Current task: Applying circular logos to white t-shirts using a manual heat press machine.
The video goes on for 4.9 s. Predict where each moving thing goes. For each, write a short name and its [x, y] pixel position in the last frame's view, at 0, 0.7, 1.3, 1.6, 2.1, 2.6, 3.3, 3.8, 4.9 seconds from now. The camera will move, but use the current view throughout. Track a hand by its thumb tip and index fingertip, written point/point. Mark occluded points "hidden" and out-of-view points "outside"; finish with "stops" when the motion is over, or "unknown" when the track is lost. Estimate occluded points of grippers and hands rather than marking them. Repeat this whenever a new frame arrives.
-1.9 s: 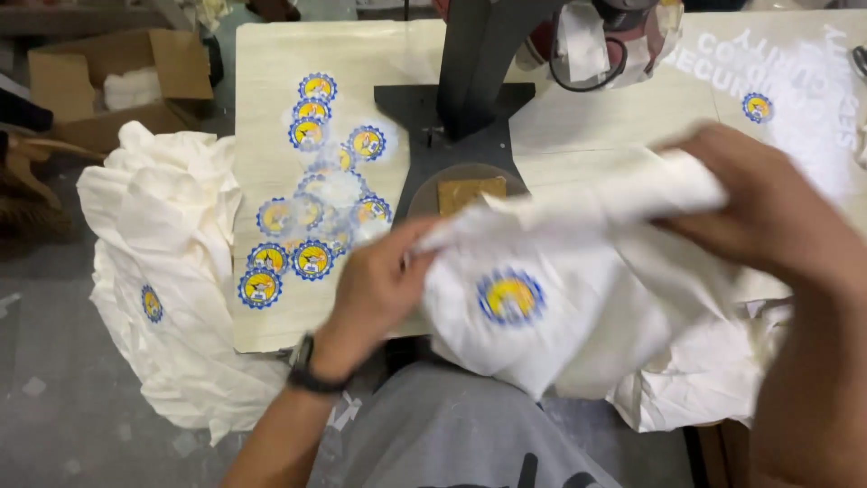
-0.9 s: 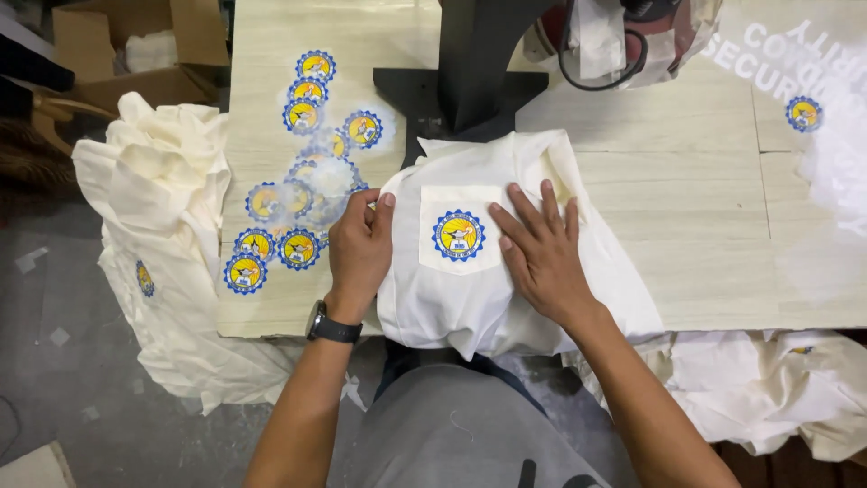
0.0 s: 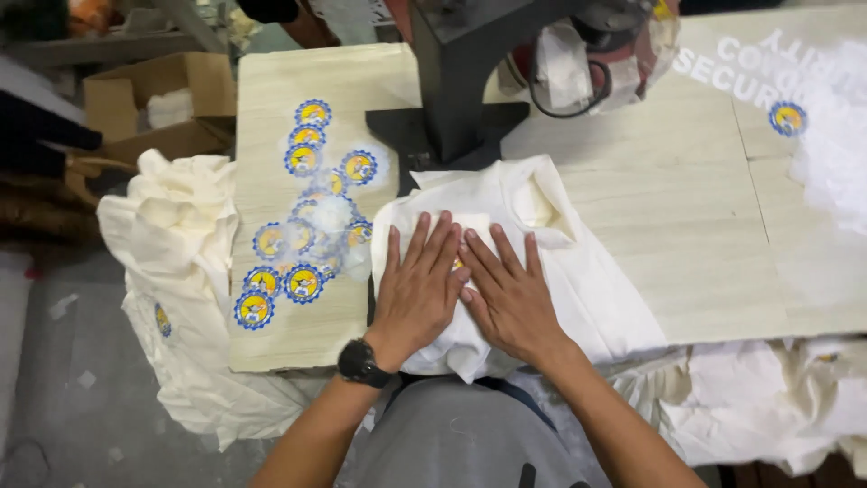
white t-shirt with round logo: [508, 271] [521, 260] [542, 320] stops
red and black heat press head with lever: [583, 47] [583, 47] [501, 22] [500, 22] [576, 155] [485, 180] [475, 174] [467, 159] [494, 167]
left hand: [469, 269]/[465, 228] [260, 273]/[243, 261] outside outside outside outside [477, 357]/[443, 385] [455, 306]/[442, 313] [417, 345]/[409, 313]
right hand: [465, 287]/[459, 246] [448, 306]/[444, 259] outside outside unknown

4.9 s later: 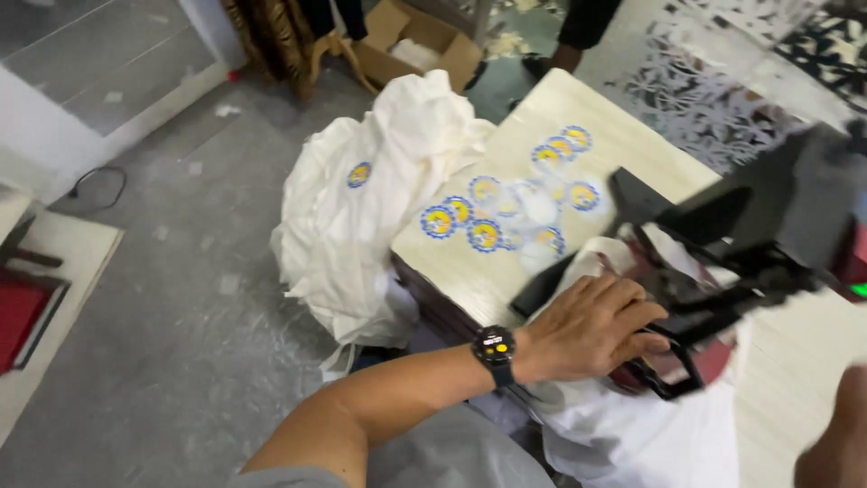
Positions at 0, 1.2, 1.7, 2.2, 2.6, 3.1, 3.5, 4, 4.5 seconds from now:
white t-shirt with round logo: [386, 190] [382, 153] [391, 155] [395, 183] [391, 159] stops
red and black heat press head with lever: [725, 278] [682, 319] [682, 319] [682, 319] [682, 319] [682, 319] [679, 268] [666, 262] [676, 261]
clear transfer backing film: hidden hidden [357, 167] [392, 190] [495, 174] hidden hidden hidden hidden
left hand: [655, 339]/[650, 316] [335, 157]/[340, 171] [336, 153]/[337, 169] [335, 173]/[332, 179] [351, 142]/[335, 119] [541, 281]/[550, 270] [709, 359]/[679, 326] [706, 355]/[673, 332] [696, 355]/[664, 331]

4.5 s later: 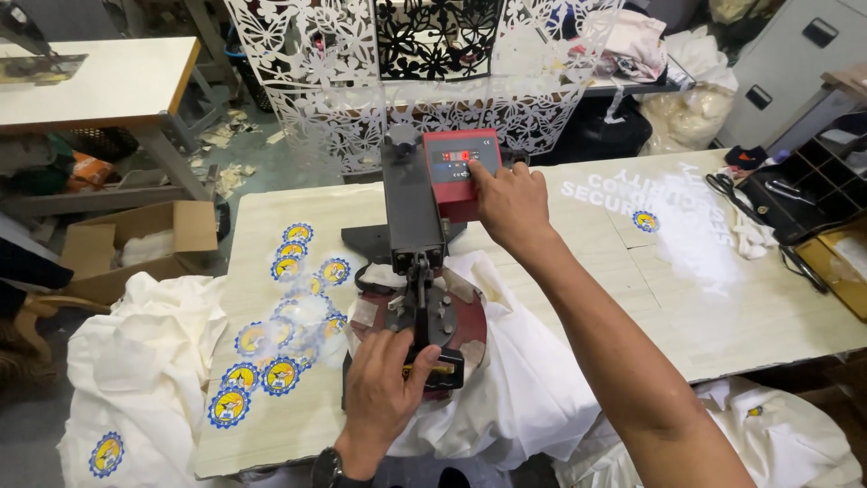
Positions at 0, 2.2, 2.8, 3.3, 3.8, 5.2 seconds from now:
white t-shirt with round logo: [515, 373] [464, 364] [571, 430] [796, 429] [726, 460] hidden
white t-shirt with round logo: [135, 393] [135, 393] hidden hidden hidden [149, 408]
red and black heat press head with lever: [420, 264] hidden [512, 184] stops
left hand: [433, 352]/[412, 348] [390, 273]/[377, 288] [634, 389]/[622, 400] [686, 413]/[683, 418] unknown

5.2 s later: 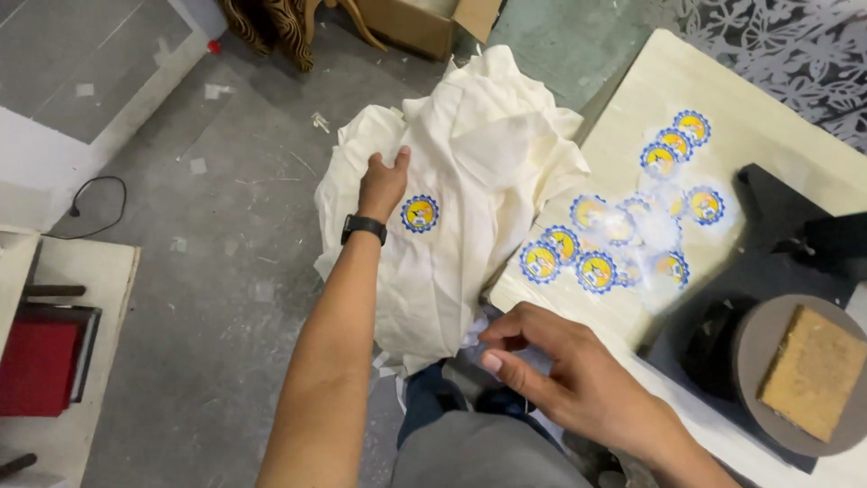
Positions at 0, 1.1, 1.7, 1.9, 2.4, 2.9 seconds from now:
white t-shirt with round logo: [454, 197] outside outside outside [816, 393] outside
left hand: [403, 148]/[376, 154] outside outside [859, 480]/[793, 435] [847, 297]/[794, 285] outside/[866, 320]
right hand: [496, 362]/[486, 350] outside outside outside outside outside

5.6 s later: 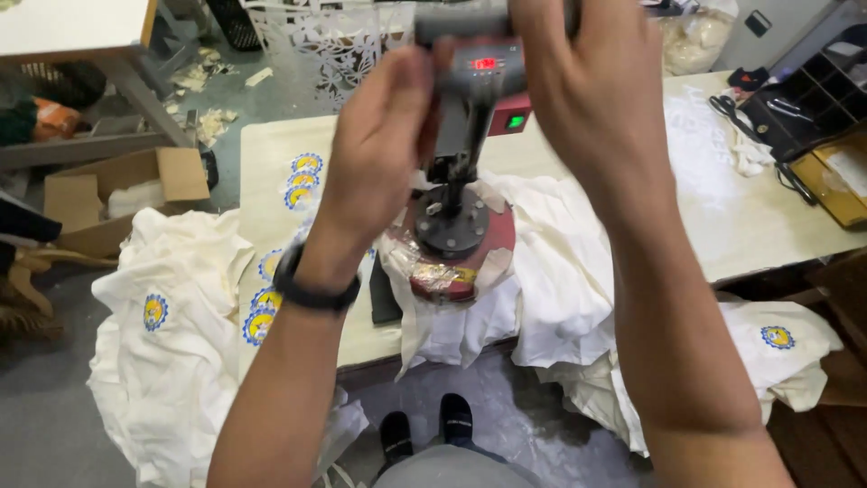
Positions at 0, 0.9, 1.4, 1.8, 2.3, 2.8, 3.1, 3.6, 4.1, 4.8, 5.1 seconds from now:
white t-shirt with round logo: [169, 332] [169, 332] [169, 332] [169, 332] [169, 332] [169, 332] [205, 345] [168, 343] [187, 352] [193, 331] [173, 272]
red and black heat press head with lever: [454, 183] [440, 191] [441, 191] [446, 181] [454, 184] [499, 216] [507, 229] stops
clear transfer backing film: hidden hidden hidden hidden hidden hidden hidden [121, 341] [149, 329] [207, 256] [275, 214]
left hand: [393, 60]/[450, 110] [462, 243]/[450, 263] [463, 243]/[447, 270] [463, 242]/[446, 269] [468, 245]/[447, 269] [201, 310]/[195, 306] [122, 309]/[106, 331] [79, 337]/[78, 348] [129, 324]/[148, 345] [92, 290]/[117, 283] [49, 214]/[93, 203]
right hand: [544, 9]/[585, 96] [490, 221]/[498, 238] [510, 93]/[495, 80] [470, 249]/[465, 239] [472, 258]/[467, 256] [476, 269]/[477, 264] [249, 319]/[242, 313] [138, 344]/[134, 337] [133, 348]/[159, 324] [217, 239]/[228, 238] [288, 204]/[292, 198]

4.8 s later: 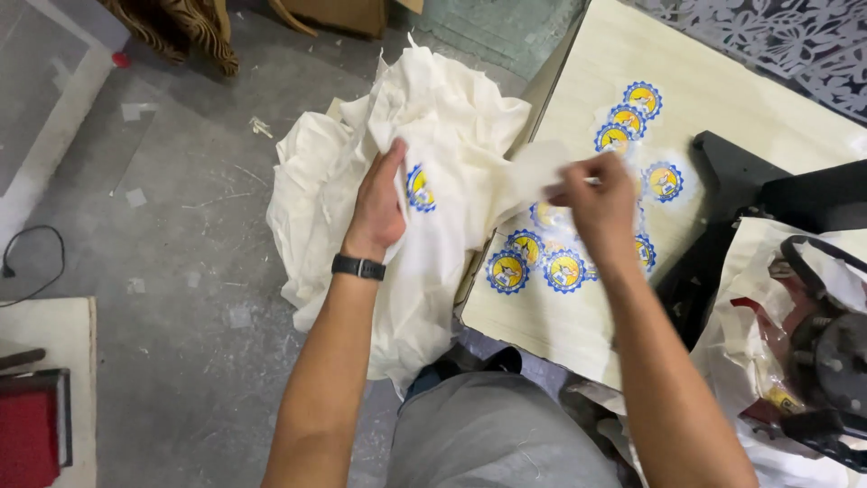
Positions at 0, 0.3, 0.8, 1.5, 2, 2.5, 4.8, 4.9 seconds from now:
white t-shirt with round logo: [759, 441] [759, 441] [759, 441] [759, 441] [759, 441] [759, 441] outside outside
white t-shirt with round logo: [433, 217] [468, 154] [425, 177] [417, 168] [417, 168] [417, 168] hidden hidden
red and black heat press head with lever: [820, 346] [820, 346] [820, 346] [820, 346] [793, 267] [781, 257] outside outside
clear transfer backing film: [535, 176] [639, 178] [616, 201] [641, 234] hidden hidden hidden hidden
left hand: [403, 136]/[415, 134] [446, 34]/[481, 39] [474, 238]/[467, 213] [559, 310]/[557, 301] outside outside outside outside
right hand: [567, 171]/[569, 172] [673, 182]/[681, 177] [646, 205]/[651, 196] [613, 264]/[612, 258] outside outside outside outside

